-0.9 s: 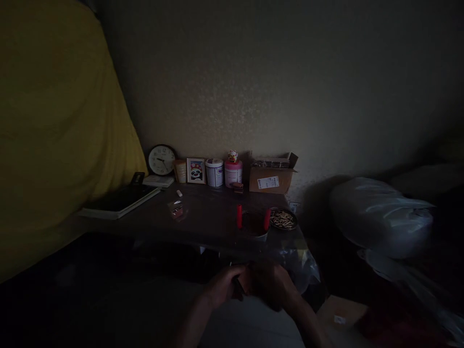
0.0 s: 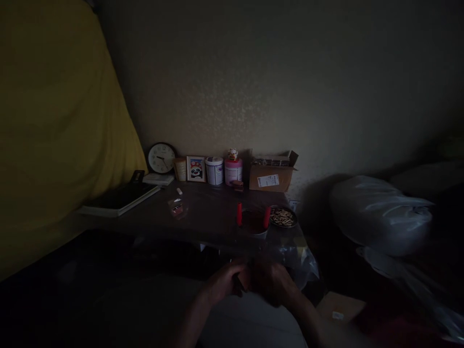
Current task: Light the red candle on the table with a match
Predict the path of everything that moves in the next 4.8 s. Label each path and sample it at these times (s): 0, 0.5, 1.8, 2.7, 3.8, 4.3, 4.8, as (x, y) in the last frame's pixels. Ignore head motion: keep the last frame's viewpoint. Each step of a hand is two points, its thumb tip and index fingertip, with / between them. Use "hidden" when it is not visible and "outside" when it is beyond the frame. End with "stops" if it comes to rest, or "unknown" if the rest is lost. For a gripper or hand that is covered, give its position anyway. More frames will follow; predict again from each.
small matchbox: (244, 277) (244, 263) (241, 255) stops
left hand: (246, 264)/(253, 265) (239, 253)/(245, 244) (236, 247)/(241, 239) (238, 249)/(244, 241) (238, 250)/(244, 258) (238, 250)/(244, 258) (237, 248)/(245, 252)
right hand: (257, 267)/(253, 269) (264, 254)/(261, 253) (247, 269)/(247, 247) (247, 268)/(248, 248) (247, 267)/(246, 252) (246, 267)/(246, 252) (252, 262)/(250, 249)

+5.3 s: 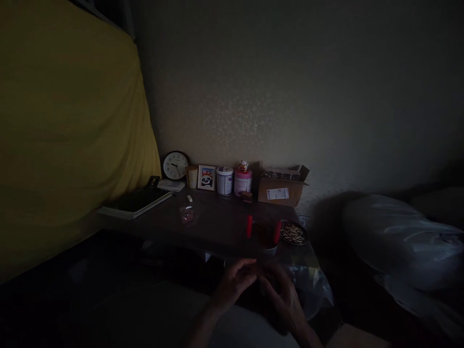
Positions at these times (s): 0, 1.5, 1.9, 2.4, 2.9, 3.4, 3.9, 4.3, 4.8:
right hand: (262, 277)/(260, 265) (275, 265)/(271, 263) (275, 264)/(272, 264) (278, 262)/(276, 263) (269, 271)/(263, 266) (268, 273)/(262, 268) (268, 276)/(262, 273) (274, 276)/(266, 268) (276, 279)/(267, 272)

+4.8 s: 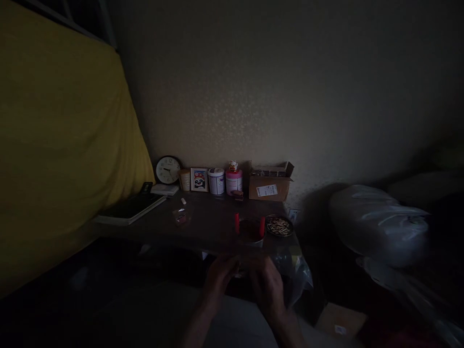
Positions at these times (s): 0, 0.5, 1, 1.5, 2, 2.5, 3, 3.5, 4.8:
small matchbox: (236, 263) (237, 261) (238, 262) (239, 262) (238, 262) (237, 261) (239, 258) (222, 253) (215, 250)
wooden match: hidden (249, 256) (248, 257) (247, 259) (246, 260) (249, 256) (252, 252) (259, 246) (251, 240)
left hand: (236, 258)/(237, 254) (236, 260)/(239, 253) (236, 262)/(240, 254) (236, 264)/(240, 255) (236, 262)/(240, 255) (235, 261)/(238, 254) (233, 261)/(234, 257) (219, 252)/(221, 248) (213, 250)/(214, 247)
right hand: (254, 265)/(247, 260) (255, 258)/(252, 258) (251, 261)/(248, 258) (250, 262)/(247, 258) (252, 261)/(248, 260) (255, 263)/(248, 258) (259, 253)/(254, 251) (268, 252)/(262, 252) (256, 244)/(255, 242)

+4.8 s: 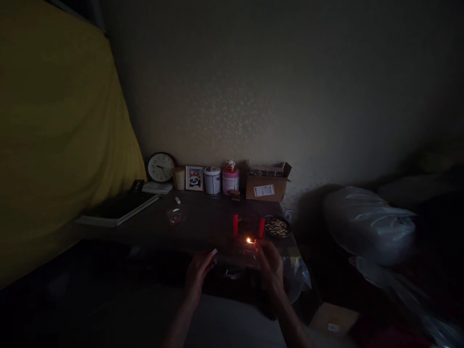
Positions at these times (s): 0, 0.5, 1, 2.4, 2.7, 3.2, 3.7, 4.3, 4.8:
wooden match: (252, 243) (249, 235) (246, 230) (240, 214) stops
right hand: (257, 247)/(256, 245) (254, 241)/(253, 240) (252, 232)/(251, 232) (247, 215)/(246, 217) stops

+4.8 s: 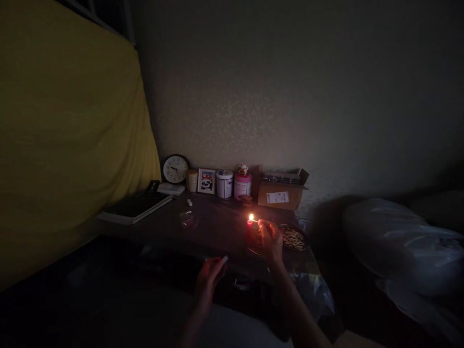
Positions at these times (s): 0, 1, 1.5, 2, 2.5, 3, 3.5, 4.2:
small matchbox: (224, 260) (226, 263) (226, 263) (226, 264) (242, 275) (244, 281) stops
wooden match: (255, 221) (322, 231) (299, 231) (293, 223) hidden hidden hidden hidden
left hand: (222, 261)/(222, 259) (225, 263)/(225, 261) (226, 266)/(224, 263) (225, 264)/(223, 264) (242, 276)/(238, 276) (247, 284)/(245, 281) stops
right hand: (261, 223)/(259, 224) (317, 239)/(314, 238) (301, 233)/(299, 234) (294, 223)/(293, 223) (263, 270)/(259, 272) (249, 286)/(247, 282) stops

